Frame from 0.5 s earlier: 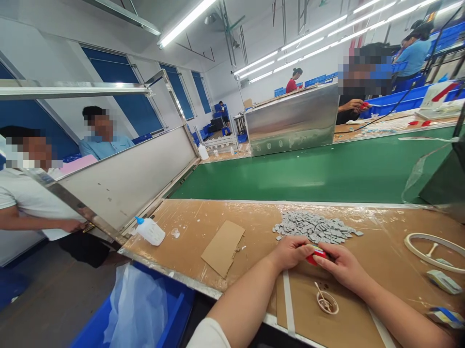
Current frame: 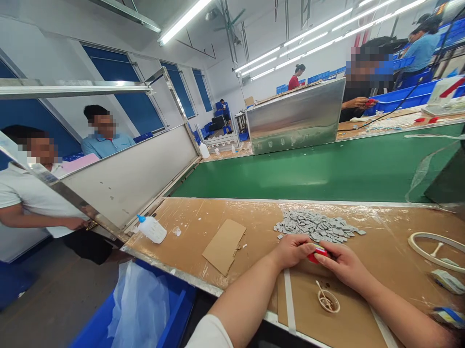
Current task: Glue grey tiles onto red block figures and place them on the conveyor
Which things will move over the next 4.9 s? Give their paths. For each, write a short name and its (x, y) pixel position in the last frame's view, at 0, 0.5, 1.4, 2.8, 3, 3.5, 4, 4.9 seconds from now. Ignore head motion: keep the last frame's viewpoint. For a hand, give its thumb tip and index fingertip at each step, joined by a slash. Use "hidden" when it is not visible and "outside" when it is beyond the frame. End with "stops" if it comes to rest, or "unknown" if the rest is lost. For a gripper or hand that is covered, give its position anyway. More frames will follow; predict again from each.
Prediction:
red block figure: (318, 254) (317, 255) (318, 254) (316, 249) (315, 250) (317, 250) (318, 254) (298, 201)
left hand: (316, 247)/(308, 254) (317, 248)/(308, 254) (316, 246)/(308, 253) (316, 241)/(304, 249) (316, 240)/(303, 248) (318, 242)/(305, 250) (317, 246)/(308, 254) (281, 216)/(295, 229)
right hand: (312, 253)/(327, 262) (312, 254)/(325, 261) (312, 253)/(326, 262) (308, 252)/(328, 258) (308, 251)/(329, 257) (305, 251)/(325, 258) (311, 253)/(329, 262) (293, 205)/(304, 202)

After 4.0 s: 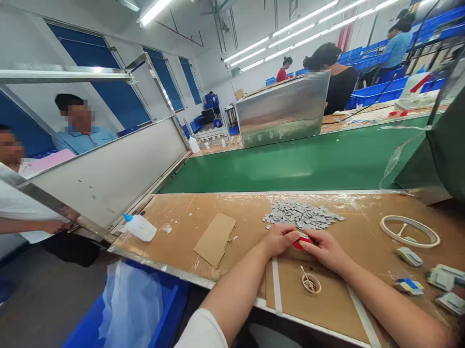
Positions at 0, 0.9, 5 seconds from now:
red block figure: (302, 241) (284, 193) (362, 152)
left hand: (301, 234)/(294, 241) (269, 207)/(282, 219) unknown
right hand: (296, 240)/(312, 247) (280, 196)/(290, 193) unknown

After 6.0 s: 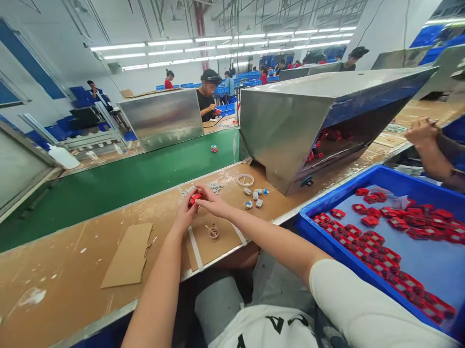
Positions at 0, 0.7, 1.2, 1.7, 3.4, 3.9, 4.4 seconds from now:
red block figure: (195, 198) (193, 208) (198, 209) (199, 209) hidden hidden (195, 205)
thin glue applicator stick: (209, 228) (212, 225) (212, 208) (209, 206) (213, 227) stops
right hand: (196, 201)/(195, 190) (213, 228)/(223, 225) (213, 205)/(221, 212) (210, 204)/(217, 212) (200, 201)/(203, 202) (198, 202)/(199, 203) (198, 203)/(199, 203)

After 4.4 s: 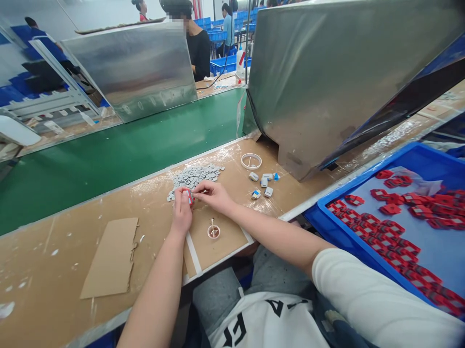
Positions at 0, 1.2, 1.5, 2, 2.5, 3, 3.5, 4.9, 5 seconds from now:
red block figure: (188, 196) (186, 195) (187, 199) (188, 199) (190, 199) (173, 196) (178, 195) (190, 199) (190, 199)
small grey tile: (192, 194) (191, 198) (190, 201) (190, 200) (192, 200) (179, 196) (182, 194) hidden hidden
left hand: (186, 191)/(188, 193) (187, 193)/(187, 192) (186, 197)/(186, 195) (182, 193)/(189, 194) (189, 195)/(191, 195) (171, 187)/(177, 190) (175, 187)/(180, 187) (195, 204)/(192, 191) (196, 205)/(193, 192)
right hand: (192, 195)/(193, 195) (194, 195)/(195, 193) (192, 201)/(198, 207) (193, 202)/(199, 207) (193, 200)/(197, 206) (206, 228)/(221, 217) (212, 228)/(220, 225) (197, 203)/(196, 204) (197, 204)/(196, 205)

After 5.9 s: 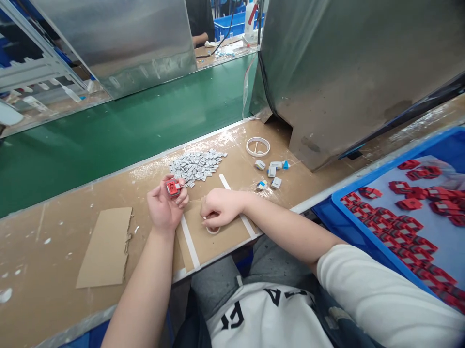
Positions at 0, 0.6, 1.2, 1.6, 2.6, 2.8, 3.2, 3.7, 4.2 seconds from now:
red block figure: (173, 188) (185, 187) (190, 189) (189, 190) (183, 182) (187, 185) (187, 185) (190, 185) (197, 190)
thin glue applicator stick: (206, 218) (195, 189) (196, 186) (197, 184) (207, 219) (208, 219) (206, 222) (208, 220) (205, 181)
left hand: (166, 184)/(172, 178) (189, 193)/(185, 178) (195, 196)/(193, 182) (192, 192)/(191, 183) (196, 187)/(186, 176) (200, 190)/(191, 177) (199, 191)/(191, 176) (201, 192)/(194, 177) (205, 197)/(200, 184)
right hand: (203, 226)/(219, 217) (195, 193)/(200, 195) (196, 196)/(200, 197) (196, 187)/(205, 193) (211, 222)/(219, 217) (212, 222)/(220, 217) (209, 225)/(219, 223) (212, 224)/(220, 218) (205, 178)/(216, 185)

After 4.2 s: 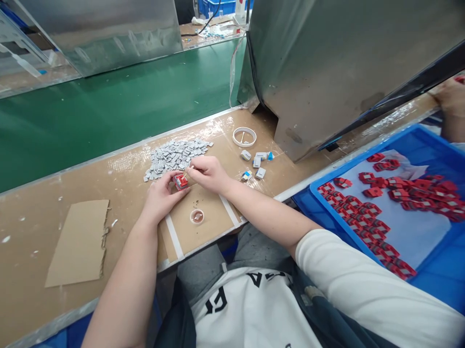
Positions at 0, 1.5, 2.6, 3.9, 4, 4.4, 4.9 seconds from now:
thin glue applicator stick: (188, 171) (192, 209) (186, 174) (186, 172) (187, 172) (186, 173) (190, 178)
right hand: (187, 168)/(200, 175) (195, 210)/(204, 203) (184, 172)/(199, 176) (184, 170)/(199, 176) (184, 169)/(200, 176) (184, 169)/(200, 175) (182, 179)/(200, 182)

